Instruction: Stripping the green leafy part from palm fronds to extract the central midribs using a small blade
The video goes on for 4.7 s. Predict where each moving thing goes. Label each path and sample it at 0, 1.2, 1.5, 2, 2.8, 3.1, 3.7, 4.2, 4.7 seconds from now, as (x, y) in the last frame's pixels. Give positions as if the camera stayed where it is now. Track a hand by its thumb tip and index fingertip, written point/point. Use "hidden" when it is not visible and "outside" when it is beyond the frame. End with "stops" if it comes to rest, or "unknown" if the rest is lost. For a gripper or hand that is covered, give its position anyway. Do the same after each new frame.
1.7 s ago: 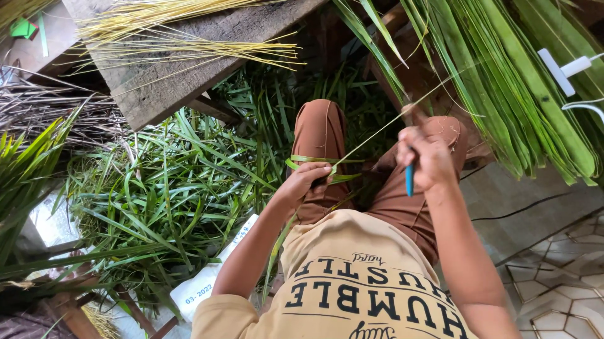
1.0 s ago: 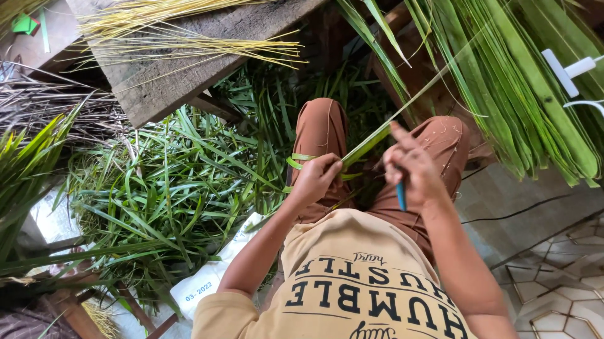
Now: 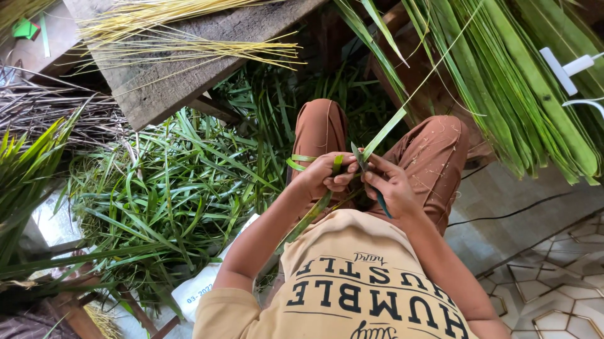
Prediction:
small blue-handled knife: (370, 180) (406, 158) (374, 181) (381, 184) (370, 177) (374, 167) (379, 170) (378, 166) (388, 171)
thin palm midrib with leaf remnants: (382, 134) (375, 135) (389, 123) (396, 111) (405, 118) (401, 110) (393, 105) (401, 103) (396, 96)
left hand: (353, 156)/(349, 167) (342, 158)/(339, 170) (350, 154)/(352, 168) (347, 158)/(350, 160) (356, 152)/(359, 160) (353, 156)/(350, 164) (335, 154)/(338, 163) (339, 157)/(337, 167) (333, 159)/(338, 165)
right hand: (365, 173)/(365, 151) (407, 140)/(410, 111) (370, 165)/(367, 140) (373, 167)/(371, 141) (366, 166)/(364, 150) (370, 158)/(368, 144) (370, 160)/(373, 131) (375, 156)/(371, 130) (381, 154)/(383, 127)

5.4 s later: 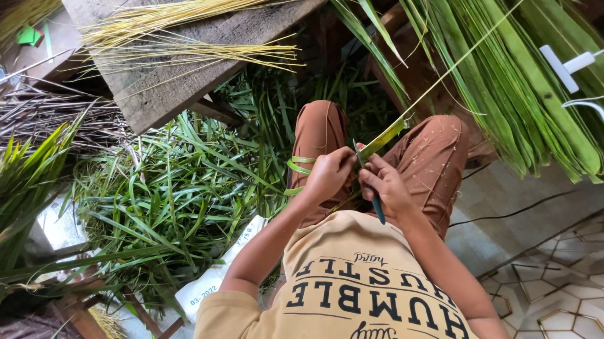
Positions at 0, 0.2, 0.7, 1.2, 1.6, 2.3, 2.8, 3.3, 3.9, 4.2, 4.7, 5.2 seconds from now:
small blue-handled knife: (369, 182) (371, 180) (372, 174) (416, 153) (388, 168) (400, 161) (404, 157) (373, 183) (381, 178) (381, 171) (398, 162) (404, 154)
thin palm midrib with leaf remnants: (415, 103) (426, 104) (424, 95) (412, 99) (423, 93) (427, 95) (437, 94) (429, 88) (436, 79) (433, 69) (426, 77) (447, 88)
left hand: (353, 159)/(356, 161) (352, 158)/(356, 165) (356, 154)/(358, 165) (337, 166)/(339, 174) (349, 163)/(351, 172) (344, 164)/(344, 176) (351, 174)/(351, 174) (360, 159)/(364, 163) (363, 172)/(362, 159) (358, 164)/(361, 156) (343, 169)/(350, 162) (343, 175)/(351, 170)
right hand: (362, 170)/(359, 149) (364, 171)/(362, 158) (364, 168)/(365, 147) (416, 132)/(408, 134) (384, 154)/(381, 129) (397, 145)/(396, 120) (403, 144)/(403, 117) (367, 175)/(365, 156) (374, 167)/(372, 146) (374, 159)/(375, 137) (395, 146)/(396, 117) (402, 137)/(399, 114)

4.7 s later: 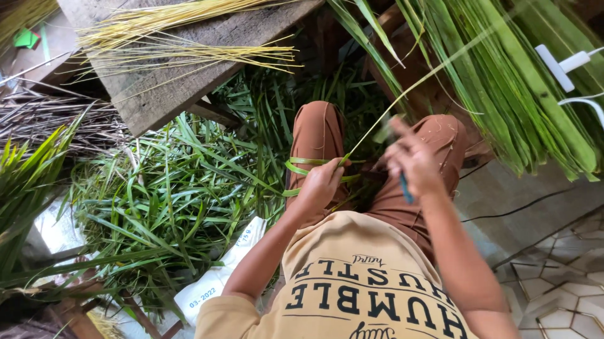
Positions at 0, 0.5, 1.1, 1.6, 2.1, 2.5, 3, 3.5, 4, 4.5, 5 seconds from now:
small blue-handled knife: (397, 163) (403, 155) (398, 166) (399, 169) (380, 179) (380, 178) (382, 169) (382, 175) (405, 153) (378, 174) (418, 149)
thin palm midrib with leaf remnants: (425, 78) (446, 89) (435, 79) (446, 92) (437, 80) (448, 81) (452, 75) (439, 64) (451, 76) (459, 64) (362, 89)
left hand: (342, 170)/(349, 163) (342, 176)/(350, 171) (350, 177)/(351, 158) (353, 174)/(357, 167) (362, 165)/(360, 161) (352, 160)/(362, 159) (361, 167)/(369, 157) (351, 166)/(359, 152) (345, 168)/(354, 151) (352, 168)/(355, 151) (339, 167)/(340, 163)
right hand: (394, 146)/(395, 118) (401, 138)/(398, 115) (395, 146)/(398, 121) (395, 156)/(389, 127) (375, 170)/(372, 145) (375, 169)/(373, 146) (377, 162)/(377, 141) (372, 164)/(374, 133) (402, 136)/(397, 115) (373, 159)/(369, 136) (416, 132)/(418, 109)

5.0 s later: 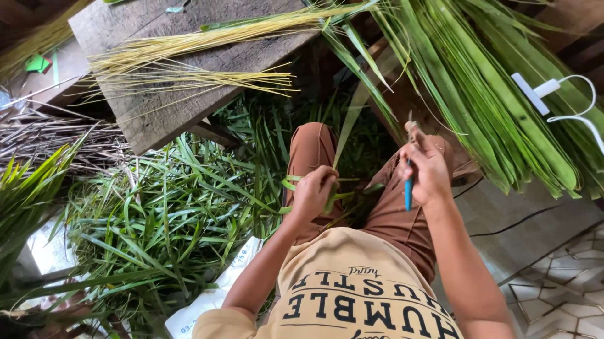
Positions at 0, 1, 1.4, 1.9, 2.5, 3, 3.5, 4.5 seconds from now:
small blue-handled knife: (410, 161) (384, 184) (397, 176) (396, 166) (390, 170) (370, 177) (391, 159) (392, 158)
thin palm midrib with leaf remnants: (356, 105) (294, 178) (330, 182) (335, 186) (318, 184) (330, 177) (325, 191) (324, 186)
left hand: (335, 179)/(336, 175) (358, 182)/(362, 172) (361, 173)/(367, 165) (360, 183)/(366, 175) (332, 178)/(337, 171) (347, 169)/(353, 161) (340, 189)/(345, 180) (337, 177)/(343, 171)
right hand: (407, 145)/(408, 124) (382, 170)/(381, 166) (393, 164)/(394, 156) (386, 163)/(399, 134) (381, 150)/(378, 129) (361, 173)/(378, 142) (390, 145)/(393, 124) (388, 141)/(386, 123)

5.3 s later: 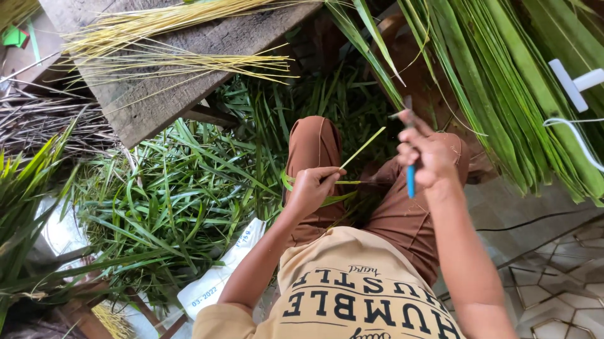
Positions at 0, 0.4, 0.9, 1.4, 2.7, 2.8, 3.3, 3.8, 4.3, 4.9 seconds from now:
small blue-handled knife: (411, 148) (377, 181) (415, 157) (409, 161) (495, 141) (497, 141) (430, 163) (409, 146) (378, 200) (377, 199)
thin palm midrib with leaf remnants: (325, 181) (329, 174) (253, 115) (223, 72) hidden hidden hidden hidden hidden hidden
long green palm leaflet: hidden hidden hidden hidden (465, 79) (464, 77) (409, 90) (398, 85) (411, 91) (413, 95)
left hand: (337, 178)/(342, 172) (344, 167)/(349, 158) (288, 111)/(293, 113) (253, 59)/(255, 61) (347, 202)/(354, 172) (349, 202)/(355, 175) (406, 193)/(396, 156) (371, 190)/(373, 171) (360, 173)/(360, 171) (353, 173)/(356, 178)
right hand: (407, 132)/(405, 109) (371, 162)/(363, 140) (413, 139)/(409, 120) (404, 148)/(403, 127) (481, 127)/(490, 126) (485, 129)/(493, 127) (407, 142)/(413, 140) (391, 136)/(397, 130) (364, 177)/(365, 158) (368, 182)/(363, 168)

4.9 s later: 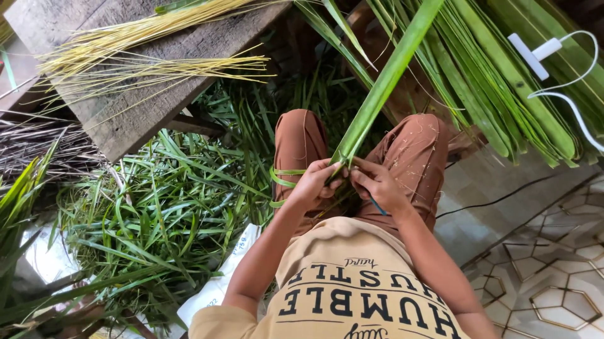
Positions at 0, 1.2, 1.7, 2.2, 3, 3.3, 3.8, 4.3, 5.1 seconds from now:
small blue-handled knife: (364, 186) (361, 171) (373, 170) (369, 171) (362, 173) (378, 154) (383, 156) (370, 173) (378, 159)
long green palm leaflet: (389, 80) (353, 78) (380, 86) (365, 115) (350, 137) (356, 141) (351, 162) (329, 174) (326, 185)
left hand: (338, 163)/(341, 167) (328, 171)/(339, 165) (340, 178)/(349, 170) (352, 175)/(342, 144) (345, 171)/(340, 151) (330, 191)/(329, 168) (339, 187)/(339, 167) (342, 180)/(344, 159) (339, 194)/(337, 174)
right hand: (353, 171)/(348, 157) (348, 159)/(346, 134) (370, 148)/(368, 129) (359, 148)/(361, 126) (353, 154)/(357, 132) (373, 135)/(376, 115) (381, 136)/(386, 116) (365, 150)/(369, 129) (373, 143)/(378, 120)

